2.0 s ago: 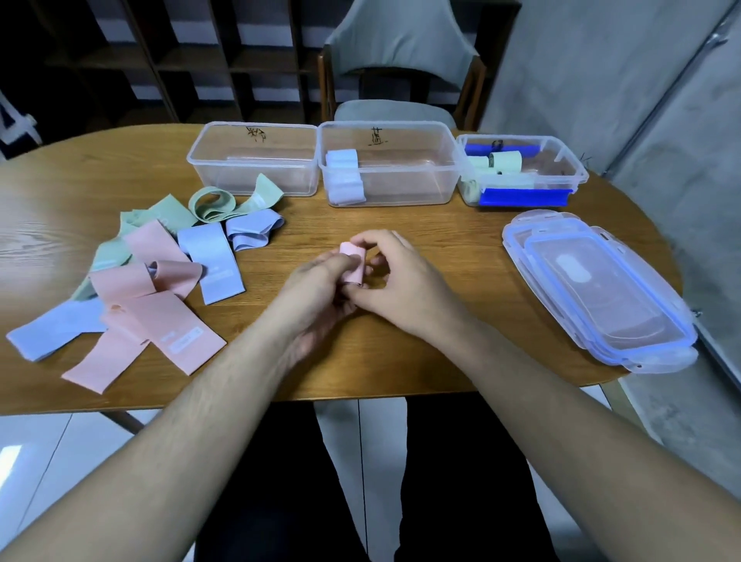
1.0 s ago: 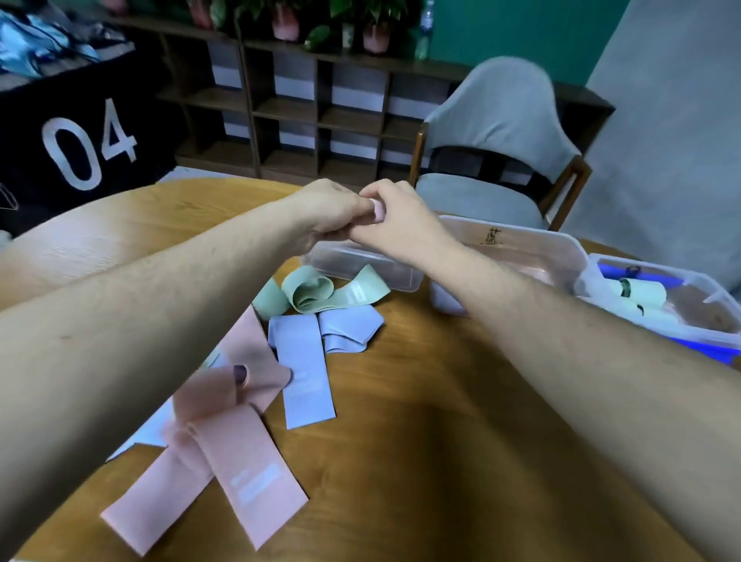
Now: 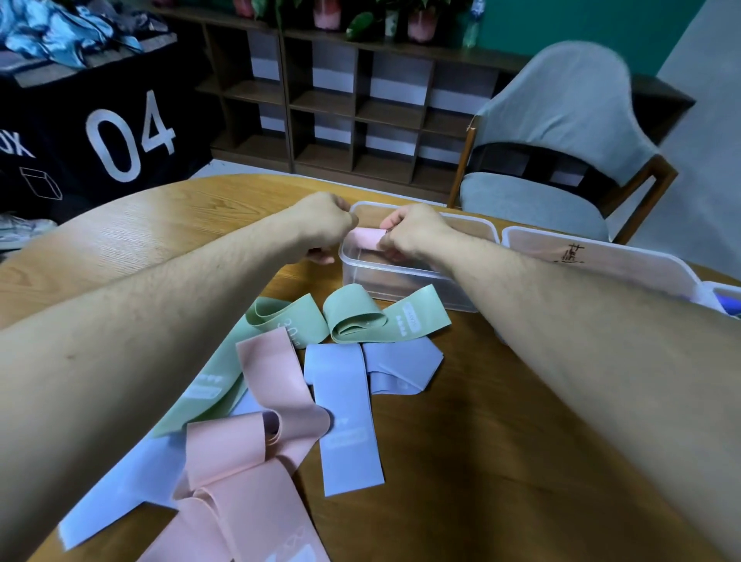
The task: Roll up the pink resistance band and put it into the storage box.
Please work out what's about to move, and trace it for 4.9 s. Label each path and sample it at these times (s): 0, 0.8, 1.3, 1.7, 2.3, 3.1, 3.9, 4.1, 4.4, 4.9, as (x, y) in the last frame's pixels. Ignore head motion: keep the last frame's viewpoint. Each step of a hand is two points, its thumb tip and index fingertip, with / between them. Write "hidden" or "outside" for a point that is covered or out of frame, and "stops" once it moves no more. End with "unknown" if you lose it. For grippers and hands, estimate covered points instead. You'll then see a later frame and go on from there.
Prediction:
pink resistance band: (247, 487) (247, 487) (247, 487) (247, 487) (247, 487) outside outside outside outside outside
left hand: (352, 213)/(353, 209) (353, 215)/(346, 209) (345, 214)/(338, 200) (351, 260)/(351, 250) (308, 432)/(331, 407) outside outside outside outside outside
right hand: (379, 250)/(376, 238) (378, 250)/(380, 233) (397, 245)/(396, 228) (420, 263)/(406, 258) (363, 484)/(341, 469) outside/(350, 548) outside outside outside outside

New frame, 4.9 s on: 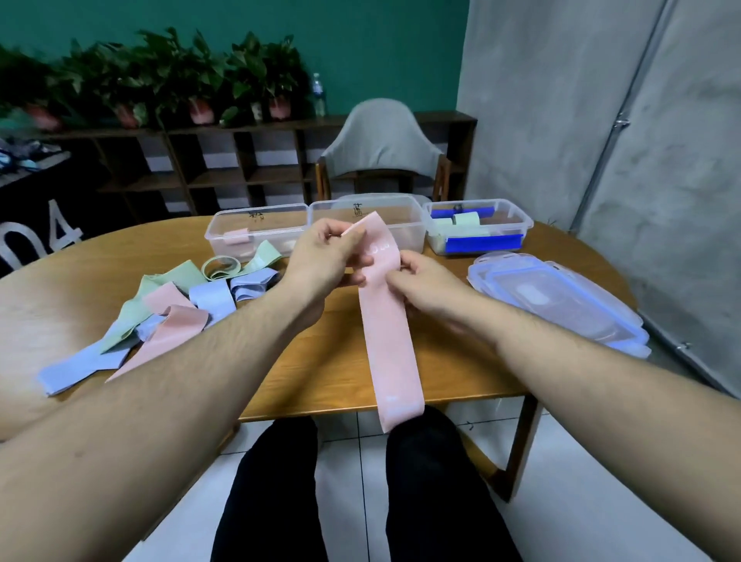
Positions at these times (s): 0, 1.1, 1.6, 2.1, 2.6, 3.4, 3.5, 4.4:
left hand: (360, 226)/(357, 232) (376, 295)/(386, 289) (398, 363)/(399, 350) (405, 389)/(411, 378) (401, 380)/(411, 370) (402, 390)/(411, 378) (403, 390)/(412, 378) (405, 377)/(411, 371)
right hand: (387, 273)/(374, 267) (403, 291)/(397, 278) (414, 353)/(402, 341) (427, 387)/(408, 369) (422, 380)/(413, 366) (421, 379)/(413, 373) stops

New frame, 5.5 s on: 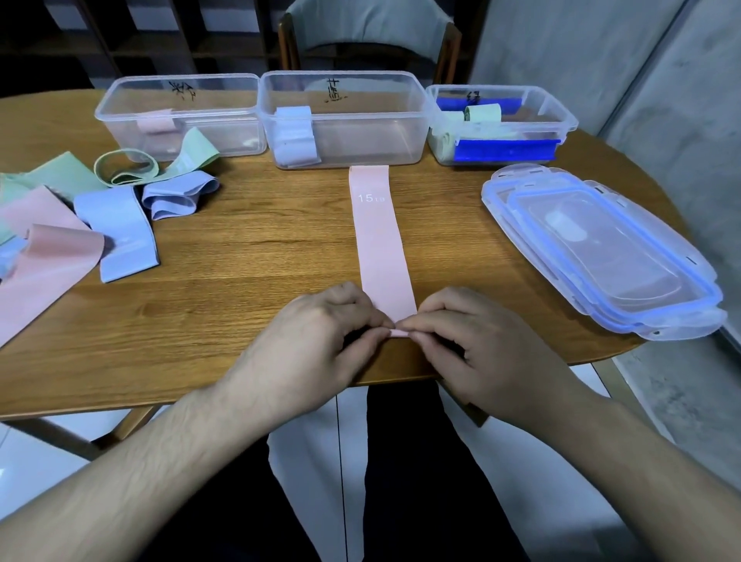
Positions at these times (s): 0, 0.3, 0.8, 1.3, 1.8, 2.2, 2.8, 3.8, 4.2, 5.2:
pink resistance band: (382, 255) (381, 256) (380, 253) (380, 258) (379, 253) (379, 249) (382, 249) (387, 254) (386, 248) (384, 240)
left hand: (388, 330)/(397, 327) (387, 323)/(398, 316) (384, 335)/(387, 319) (384, 333)/(391, 325) (379, 327)/(390, 320) (380, 322)/(393, 309) (377, 320)/(391, 305) (386, 322)/(390, 306) (383, 309)/(395, 293) (375, 286)/(384, 276)
right hand: (415, 332)/(398, 324) (413, 322)/(404, 325) (409, 337)/(398, 319) (409, 333)/(396, 328) (410, 323)/(395, 310) (409, 332)/(401, 320) (412, 320)/(397, 310) (411, 321)/(400, 310) (408, 302)/(393, 297) (404, 298)/(394, 279)

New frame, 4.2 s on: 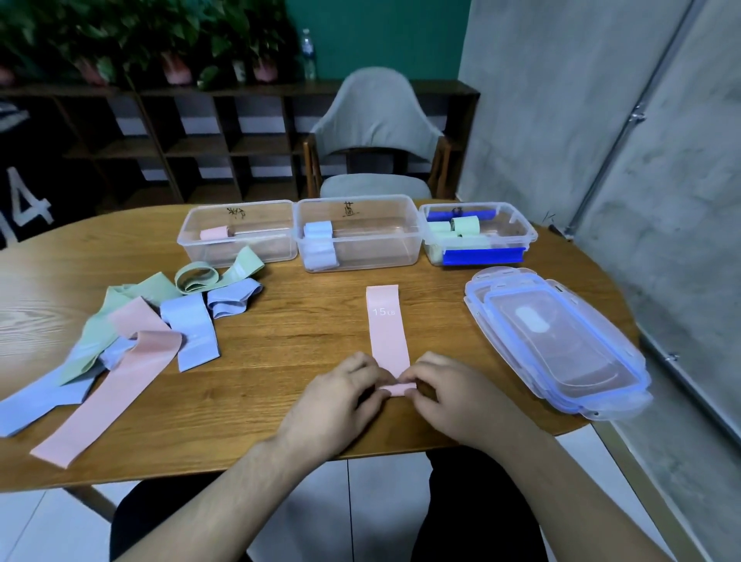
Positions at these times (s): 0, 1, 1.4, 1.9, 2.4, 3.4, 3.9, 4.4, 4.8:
left hand: (387, 394)/(396, 381) (381, 375)/(388, 365) (383, 391)/(391, 375) (385, 383)/(392, 366) (381, 382)/(389, 367) (385, 388)/(393, 368) (380, 381)/(389, 366) (380, 388)/(390, 370) (383, 383)/(391, 362)
right hand: (406, 387)/(395, 383) (403, 384)/(396, 368) (406, 389)/(399, 377) (405, 386)/(398, 371) stops

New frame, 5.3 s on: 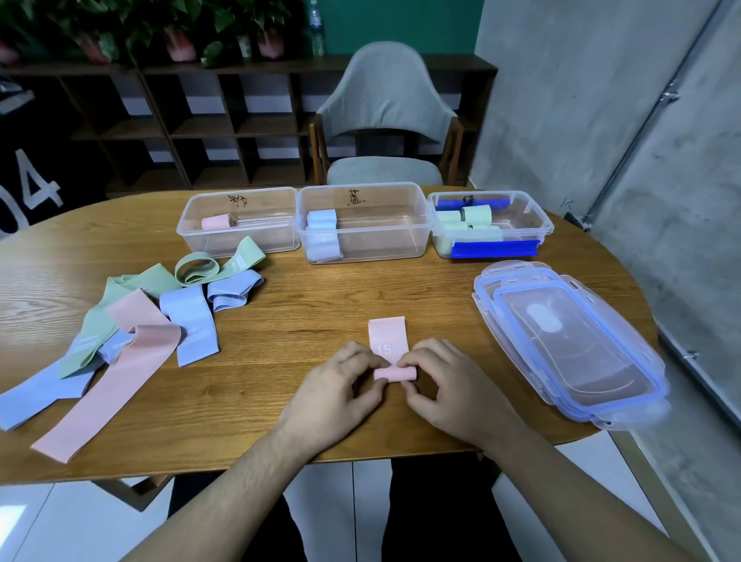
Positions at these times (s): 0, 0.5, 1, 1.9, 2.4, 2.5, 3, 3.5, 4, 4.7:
pink resistance band: (391, 359) (391, 354) (390, 350) (393, 380) (395, 384) (395, 384) (395, 378) (397, 373) (396, 381) (399, 400)
left hand: (385, 383)/(391, 368) (379, 377)/(390, 359) (376, 376)/(388, 352) (380, 401)/(390, 383) (381, 402)/(389, 382) (381, 401)/(391, 381) (381, 390)/(392, 374) (382, 385)/(392, 369) (387, 393)/(393, 375) (393, 411)/(397, 389)
right hand: (406, 387)/(399, 369) (411, 380)/(400, 364) (408, 379)/(395, 350) (409, 398)/(399, 384) (410, 404)/(402, 387) (411, 402)/(403, 386) (410, 394)/(401, 377) (409, 386)/(400, 365) (408, 392)/(399, 377) (411, 420)/(405, 394)

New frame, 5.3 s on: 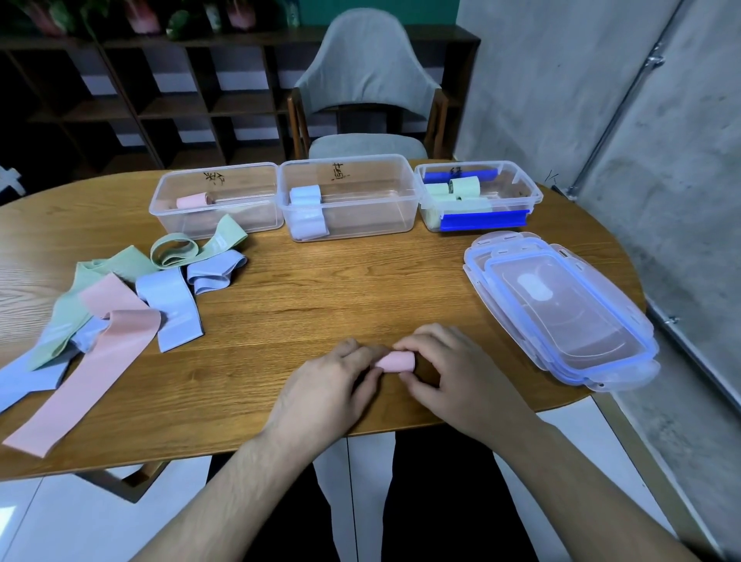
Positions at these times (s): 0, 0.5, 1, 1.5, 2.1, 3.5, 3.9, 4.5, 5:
pink resistance band: (396, 362) (392, 350) (370, 329) (311, 366) (206, 285) (189, 205) (193, 206) (190, 207) (179, 211)
left hand: (384, 369)/(393, 348) (380, 355)/(383, 321) (373, 322)/(376, 318) (312, 349)/(318, 338) (220, 297)/(218, 291) (168, 188)/(189, 193) (176, 192)/(186, 202) (173, 190)/(183, 200) (163, 182)/(178, 192)
right hand: (405, 375)/(396, 350) (397, 365)/(398, 350) (366, 352)/(368, 303) (305, 390)/(282, 337) (209, 320)/(174, 263) (197, 206)/(195, 202) (198, 209)/(195, 202) (197, 210)/(196, 201) (188, 196)/(189, 191)

